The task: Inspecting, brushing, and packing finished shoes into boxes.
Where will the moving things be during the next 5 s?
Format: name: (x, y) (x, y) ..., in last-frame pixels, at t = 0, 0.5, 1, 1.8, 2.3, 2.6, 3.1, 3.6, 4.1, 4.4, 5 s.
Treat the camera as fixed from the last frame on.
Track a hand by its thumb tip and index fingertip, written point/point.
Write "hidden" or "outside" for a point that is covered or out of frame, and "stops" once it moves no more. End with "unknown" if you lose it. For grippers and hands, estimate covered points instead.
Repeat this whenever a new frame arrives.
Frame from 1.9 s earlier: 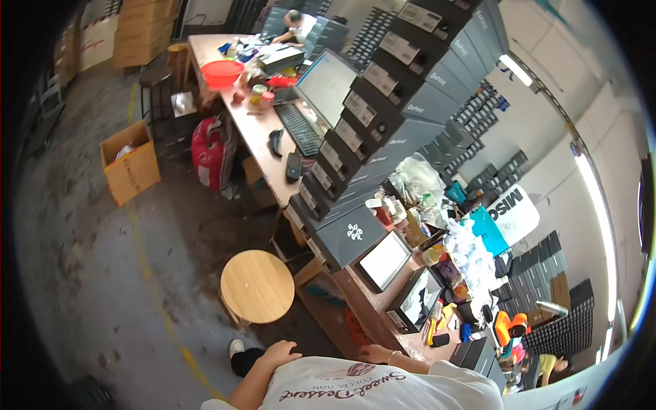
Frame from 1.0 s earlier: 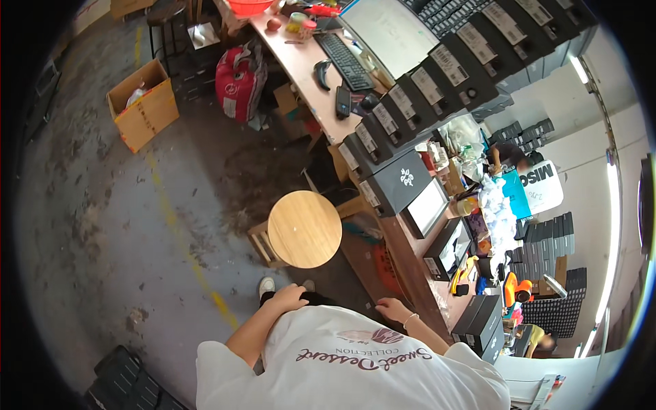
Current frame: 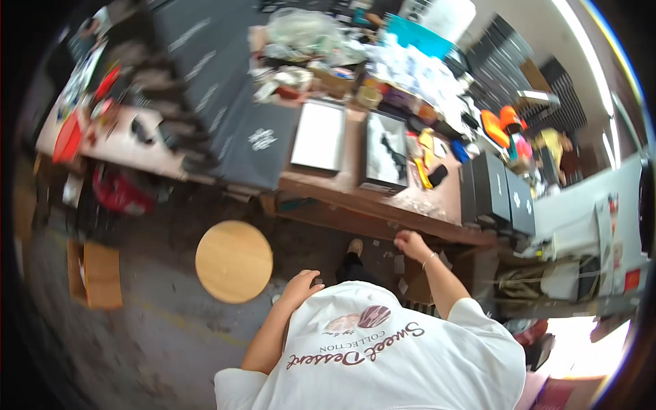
black heeled sandal: (391, 150) (390, 145) (406, 106) (386, 93) (364, 99) (389, 83) stops
white shoe dust bag: (379, 152) (379, 152) (379, 152) (379, 152) (380, 148) (374, 124) (363, 111) (379, 121) (365, 107) (354, 128) (386, 115)
left hand: (323, 285)/(319, 272) (400, 188)/(398, 175) (385, 115)/(400, 125) (362, 108)/(366, 112) (346, 117)/(331, 110) (368, 116)/(373, 126) (364, 101)/(364, 110) (334, 113)/(345, 112) (322, 99)/(338, 96) (315, 109)/(330, 109) (379, 116)/(376, 118)
right hand: (396, 241)/(397, 237) (388, 170)/(386, 160) (397, 142)/(401, 124) (387, 141)/(382, 137) (387, 160)/(386, 152) (394, 151)/(389, 142) (381, 135)/(375, 130) (384, 129)/(384, 114) (401, 131)/(400, 128) (413, 129)/(411, 129) (449, 146)/(446, 144)

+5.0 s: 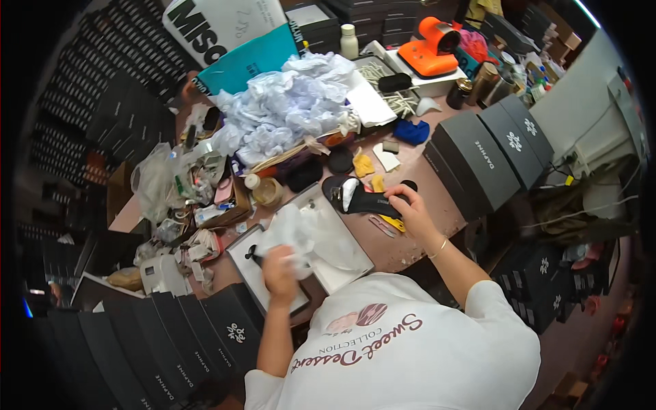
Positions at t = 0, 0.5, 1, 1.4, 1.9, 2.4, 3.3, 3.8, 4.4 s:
black heeled sandal: (361, 200) (307, 259) (306, 274) (330, 292) (313, 300) (295, 301) (249, 286) (221, 294) (215, 296)
white shoe dust bag: (294, 235) (309, 231) stops
yellow-handled brush: (392, 220) (392, 220) (371, 210) (379, 200) (296, 250) (326, 308) (312, 281) (329, 283) (334, 281)
left hand: (287, 270)/(288, 260) (281, 238)/(308, 231) (279, 253)/(315, 236) (305, 269)/(340, 261) (278, 282)/(313, 267) (269, 288)/(298, 271) (220, 269)/(245, 248) (191, 291)/(203, 268) (191, 286)/(206, 253)
right hand: (389, 199)/(385, 197) (339, 262)/(333, 248) (375, 218)/(377, 209) (382, 237)/(361, 227) (326, 267)/(308, 255) (345, 301)/(325, 288) (335, 288)/(316, 276) (351, 289)/(331, 277) (354, 281)/(334, 273)

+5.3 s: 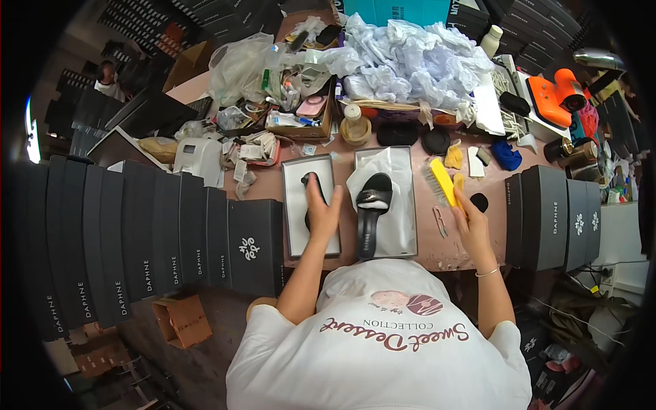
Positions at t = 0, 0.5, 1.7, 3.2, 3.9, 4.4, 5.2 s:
black heeled sandal: (313, 195) (338, 222) (335, 223) (392, 237) (343, 188) (327, 196) (325, 169)
black heeled sandal: (371, 213) (371, 213) (371, 213) (371, 213) (371, 213) (371, 213) (389, 205)
yellow-handled brush: (445, 184) (372, 210) (361, 194) (433, 229) stops
black oval sponge: (478, 205) (478, 205) (478, 205) (430, 186) (368, 235) (367, 219) (398, 207)
left hand: (342, 192)/(315, 176) (332, 203)/(343, 201) (302, 194)/(336, 183) (389, 240)/(398, 232) (296, 170)/(323, 158) (280, 172)/(307, 161) (381, 229)/(391, 222)
right hand: (452, 208)/(455, 189) (392, 230)/(389, 210) (379, 211)/(373, 191) (436, 199)/(426, 184) (374, 249)/(359, 231) (376, 237)/(361, 216) (401, 223)/(396, 208)

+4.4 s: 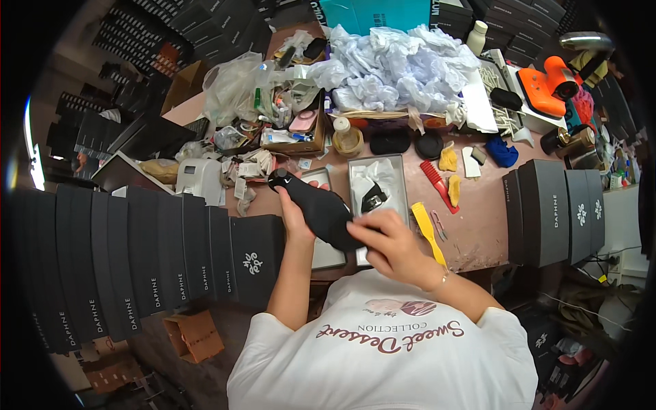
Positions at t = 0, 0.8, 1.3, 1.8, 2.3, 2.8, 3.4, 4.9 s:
black heeled sandal: (317, 210) (312, 185) stops
black heeled sandal: (373, 201) (380, 215) (351, 227) (371, 259) (332, 222) (331, 229) (353, 242) (312, 210)
black oval sponge: (359, 230) (396, 214) (402, 201) (360, 229) (400, 236) (373, 204) (392, 178) (400, 212)
left hand: (276, 187)/(302, 175) (381, 237)/(390, 229) (326, 180)/(343, 175) (332, 226)/(364, 221) (279, 198)/(312, 195) (284, 204)/(333, 197) (317, 217)/(367, 229) (313, 195)/(321, 190)
right hand: (369, 247)/(352, 227) (399, 231)/(392, 215) (407, 215)/(405, 198) (371, 251)/(359, 242) (415, 248)/(404, 236) (388, 218)/(378, 205) (403, 193)/(387, 176) (390, 214)/(394, 198)

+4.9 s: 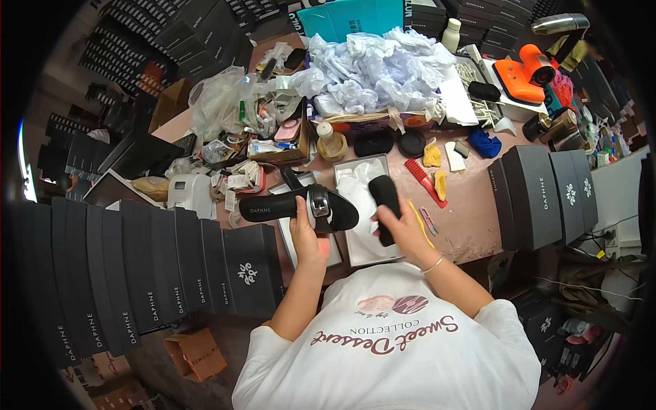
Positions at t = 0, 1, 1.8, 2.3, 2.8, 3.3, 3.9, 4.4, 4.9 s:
black heeled sandal: (300, 208) (329, 208) (318, 199) (305, 201) (326, 209) (365, 281) (372, 274) (364, 272) (357, 265)
black oval sponge: (386, 207) (411, 187) (352, 214) (334, 228) (399, 232) (428, 260) (439, 247) (411, 270) (398, 250)
left hand: (301, 198)/(309, 193) (326, 203)/(337, 192) (338, 208)/(323, 188) (323, 210)/(304, 186) (332, 233)/(325, 202) (385, 294)/(395, 262) (374, 288)/(383, 268) (362, 276)/(364, 262) (356, 272)/(355, 258)
right hand: (378, 210)/(379, 195) (411, 189)/(411, 169) (360, 233)/(350, 208) (347, 243)/(332, 225) (384, 203)/(372, 198) (404, 245)/(392, 252) (433, 273)/(432, 244) (414, 292)/(410, 285) (403, 278)/(393, 264)

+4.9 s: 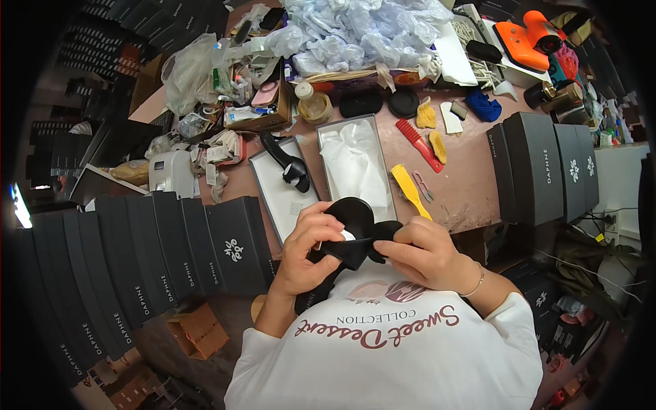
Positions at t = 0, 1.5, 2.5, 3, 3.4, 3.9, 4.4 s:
black heeled sandal: (341, 246) (344, 216) (306, 210) (323, 195) (319, 209) (301, 209) (302, 194)
black oval sponge: (385, 238) (408, 152) (403, 156) stops
small grey-white cloth: (505, 89) (505, 89) (505, 89) (440, 93) (419, 160) (366, 131) (343, 113)
left hand: (341, 253)/(339, 238) (349, 222)/(340, 203) (309, 207)/(297, 189) (330, 191)/(319, 174) (326, 213)/(318, 191) (309, 214)/(297, 194) (309, 197)/(298, 180)
right hand: (393, 261)/(382, 247) (401, 173)/(403, 159) (412, 87)/(414, 89) (440, 70)/(443, 73) (414, 120)/(415, 119) (340, 111)/(339, 111) (312, 91)/(313, 86)

